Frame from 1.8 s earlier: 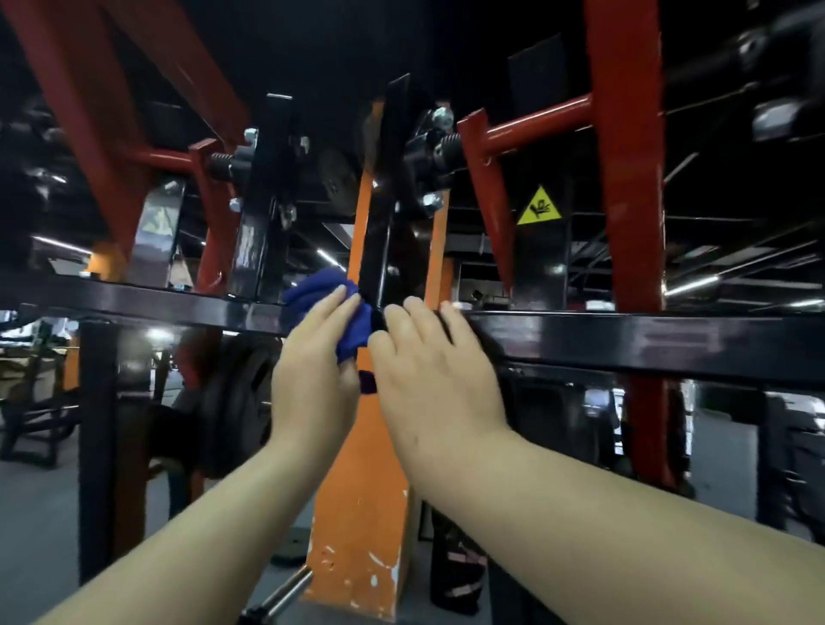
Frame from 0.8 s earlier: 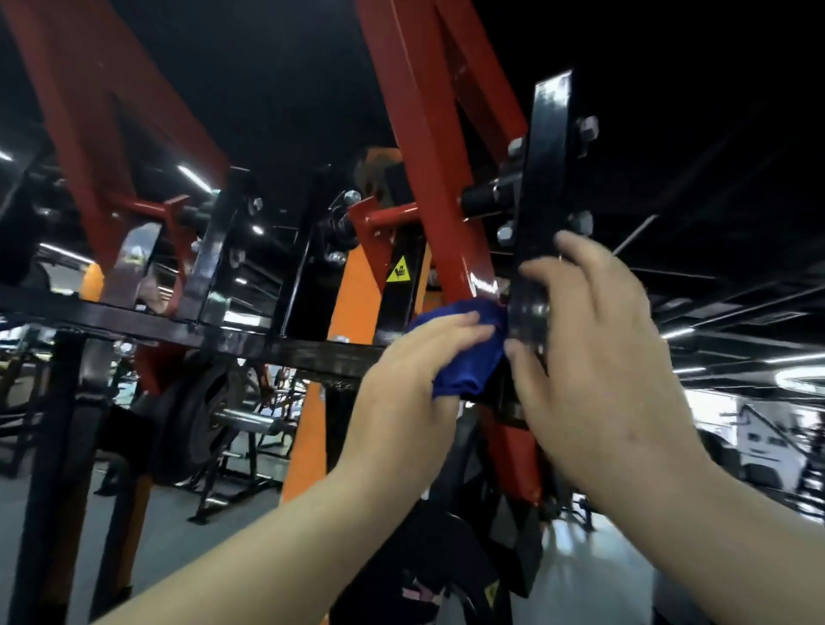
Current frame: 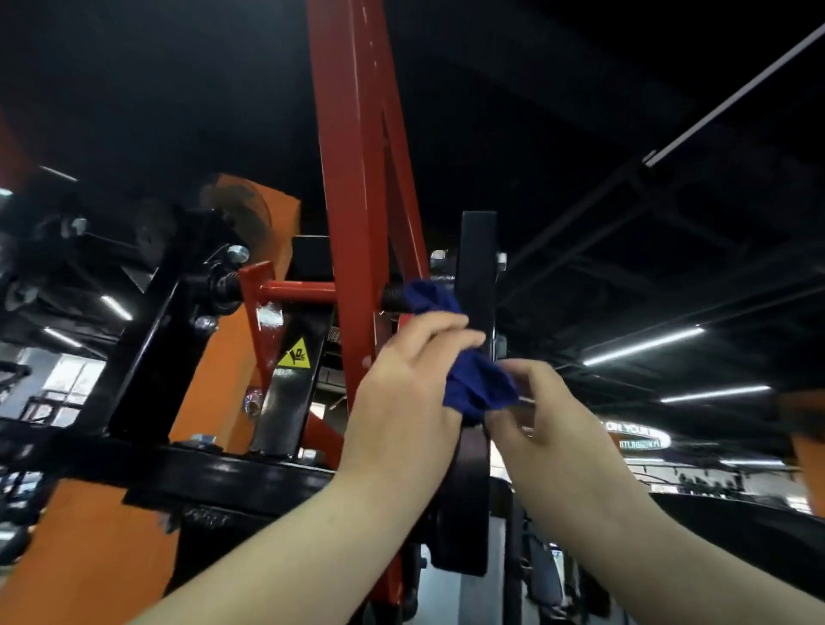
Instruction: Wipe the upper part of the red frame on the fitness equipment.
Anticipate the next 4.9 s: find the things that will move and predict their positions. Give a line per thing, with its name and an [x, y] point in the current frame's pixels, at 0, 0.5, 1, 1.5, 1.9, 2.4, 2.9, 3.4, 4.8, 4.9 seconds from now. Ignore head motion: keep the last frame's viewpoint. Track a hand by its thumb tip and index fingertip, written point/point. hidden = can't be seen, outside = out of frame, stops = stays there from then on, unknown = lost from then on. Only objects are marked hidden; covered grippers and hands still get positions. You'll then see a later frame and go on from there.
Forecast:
blue cleaning cloth: [464, 361] [333, 464] [469, 498] hidden hidden hidden hidden hidden hidden hidden
left hand: [441, 394]/[478, 335] [280, 479]/[342, 450] [409, 461]/[425, 442] unknown
right hand: [481, 398]/[479, 363] [417, 481]/[400, 416] unknown

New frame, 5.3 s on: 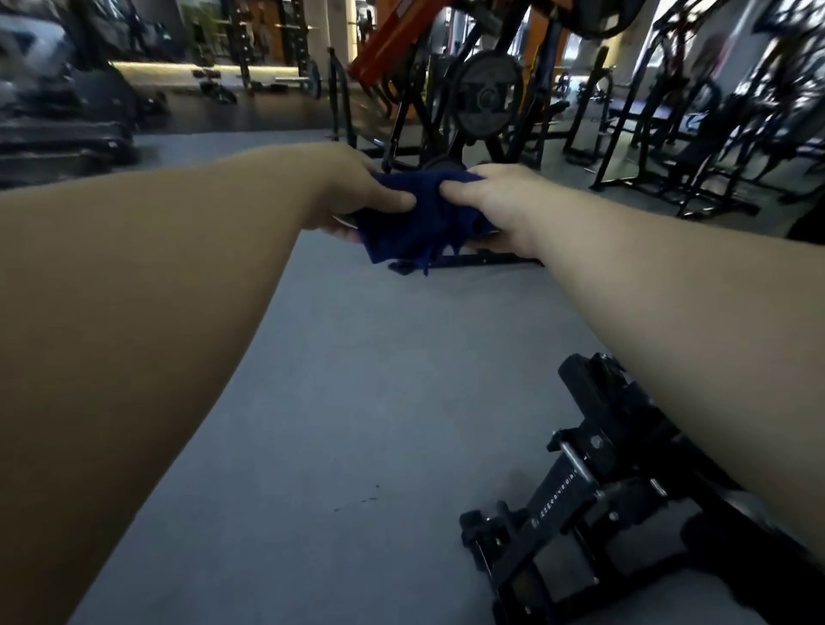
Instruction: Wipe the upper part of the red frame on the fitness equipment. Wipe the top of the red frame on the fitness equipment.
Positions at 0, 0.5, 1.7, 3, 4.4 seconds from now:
blue cleaning cloth: [423, 219] [369, 290] [385, 67] outside outside
left hand: [409, 206]/[398, 200] [337, 285]/[334, 277] outside outside outside
right hand: [437, 191]/[438, 189] [379, 254]/[385, 255] [412, 31]/[426, 50] outside outside

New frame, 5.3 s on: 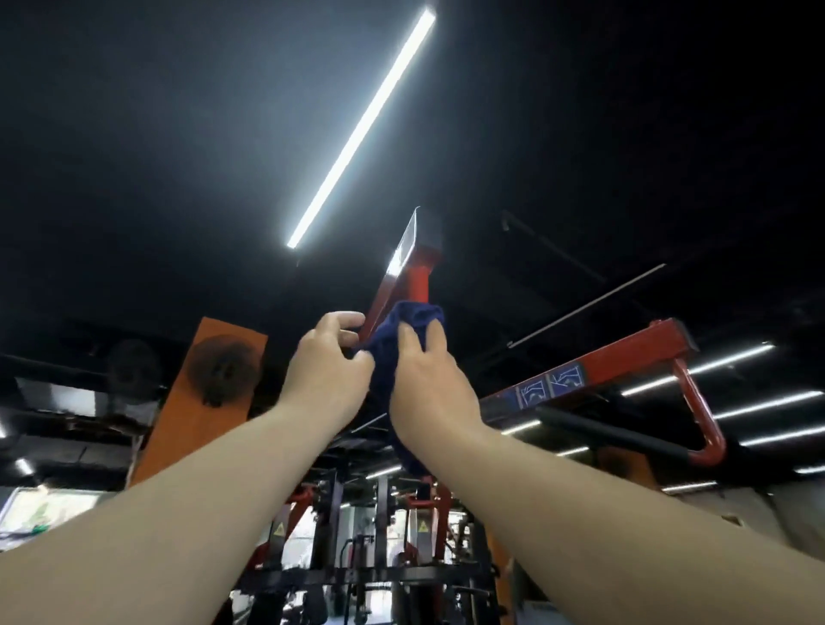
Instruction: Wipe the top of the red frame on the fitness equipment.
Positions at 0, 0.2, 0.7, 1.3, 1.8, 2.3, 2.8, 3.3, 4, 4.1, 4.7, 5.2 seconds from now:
blue cleaning cloth: [397, 338] [390, 303] [398, 262] [359, 321] [405, 253] [409, 238] [396, 267] [381, 298] [376, 300] [371, 301] [369, 323] [364, 323]
left hand: [366, 350]/[363, 314] [345, 362]/[346, 334] [319, 372]/[323, 345] [343, 298]/[349, 283] [400, 259]/[392, 217] [400, 258]/[397, 222] [389, 284]/[384, 244] [372, 319]/[364, 278] [372, 323]/[364, 282] [370, 324]/[368, 291] [366, 344]/[356, 308] [357, 336]/[356, 309]
right hand: [402, 390]/[405, 317] [408, 313]/[401, 260] [408, 267]/[397, 233] [342, 307]/[334, 300] [418, 313]/[434, 307] [422, 318]/[430, 312] [426, 323]/[418, 262] [423, 313]/[381, 259] [423, 318]/[378, 268] [428, 319]/[379, 269] [398, 340]/[360, 298] [409, 345]/[366, 301]

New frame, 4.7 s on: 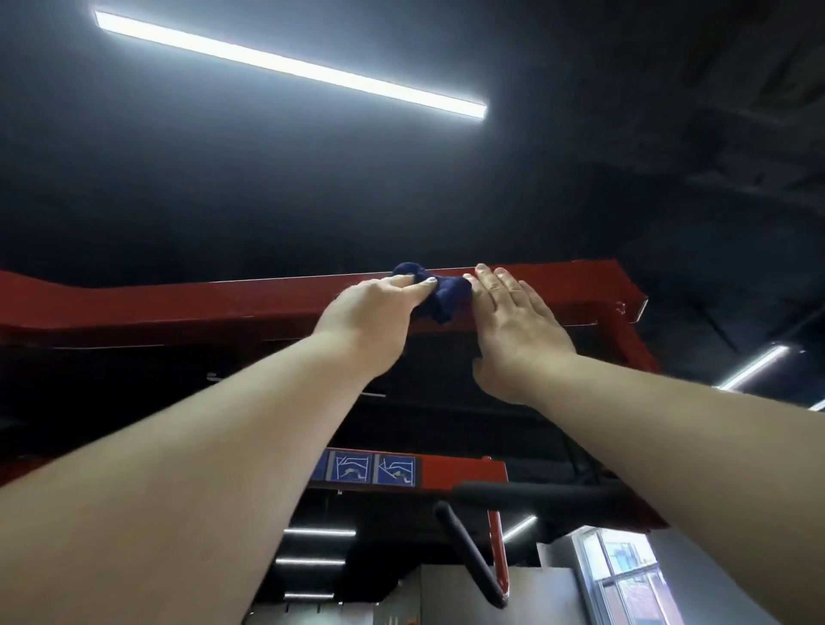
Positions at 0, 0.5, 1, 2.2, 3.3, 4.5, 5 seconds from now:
blue cleaning cloth: [433, 292] [404, 282] [372, 274] [227, 283] [331, 297] [172, 303] [105, 303]
left hand: [390, 309]/[430, 259] [377, 287]/[406, 256] [348, 287]/[364, 257] [186, 293]/[225, 253] [290, 303]/[335, 259] [128, 312]/[177, 269] [55, 313]/[107, 274]
right hand: [476, 350]/[474, 263] [471, 363]/[471, 272] [479, 366]/[474, 272] [297, 370]/[293, 279] [398, 367]/[396, 274] [199, 366]/[220, 283] [162, 374]/[160, 288]

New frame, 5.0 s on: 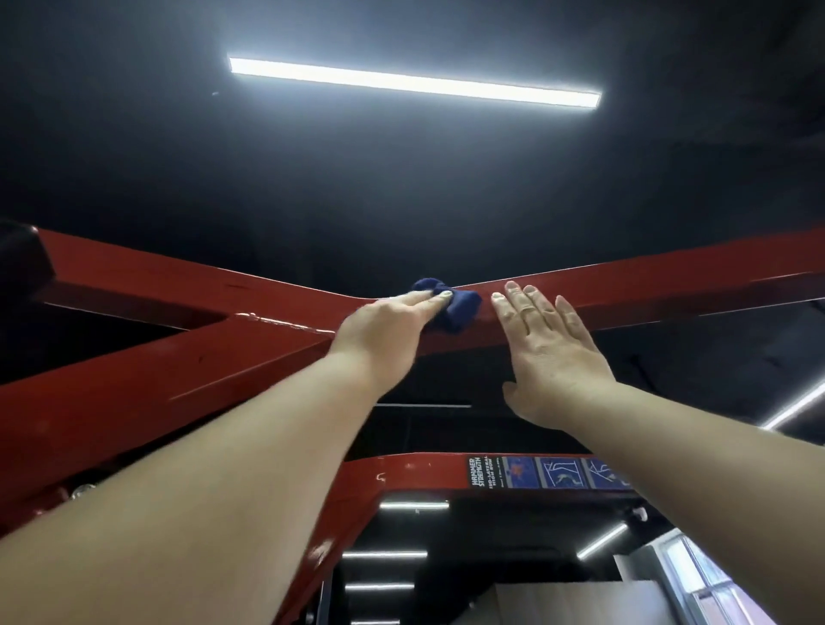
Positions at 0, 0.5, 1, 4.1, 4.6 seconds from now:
blue cleaning cloth: [446, 304] [331, 303] [349, 332] [179, 357] [227, 340]
left hand: [400, 319]/[442, 275] [306, 316]/[325, 291] [305, 357]/[354, 307] [47, 418]/[123, 424] outside/[84, 365]
right hand: [508, 373]/[501, 283] [511, 376]/[508, 287] [461, 381]/[455, 297] [200, 351]/[192, 322] [228, 359]/[292, 318]

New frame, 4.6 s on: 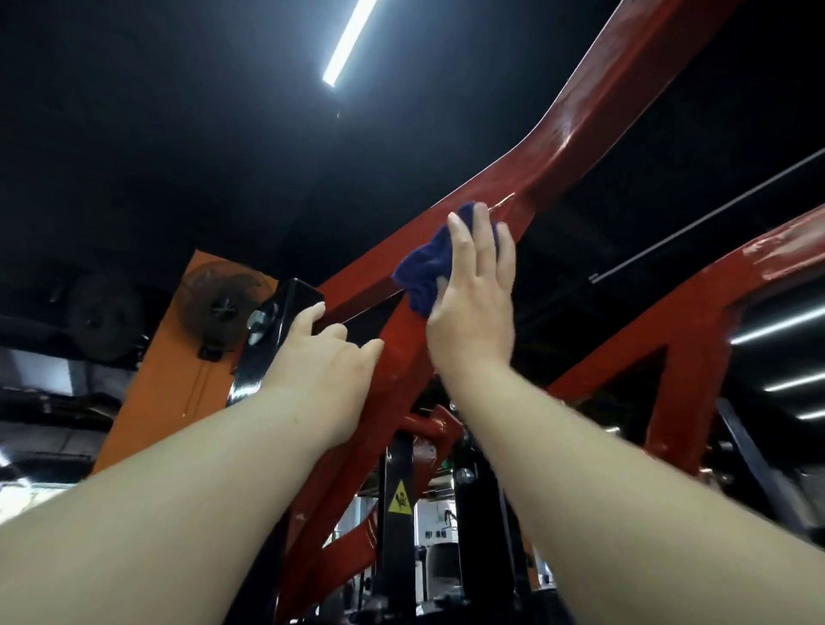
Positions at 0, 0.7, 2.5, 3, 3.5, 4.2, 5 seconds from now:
blue cleaning cloth: [434, 264] [480, 236] [291, 342] [278, 306] [265, 349] [244, 414] [211, 543]
left hand: [362, 385]/[380, 332] [365, 378]/[402, 328] [258, 390]/[274, 410] [250, 408]/[266, 426] [258, 415]/[295, 425] [225, 459]/[281, 471] [223, 464]/[252, 499]
right hand: [447, 276]/[464, 213] [481, 238]/[538, 202] [301, 341]/[318, 290] [289, 293]/[282, 263] [287, 355]/[253, 318] [274, 449]/[248, 390] [226, 539]/[199, 522]

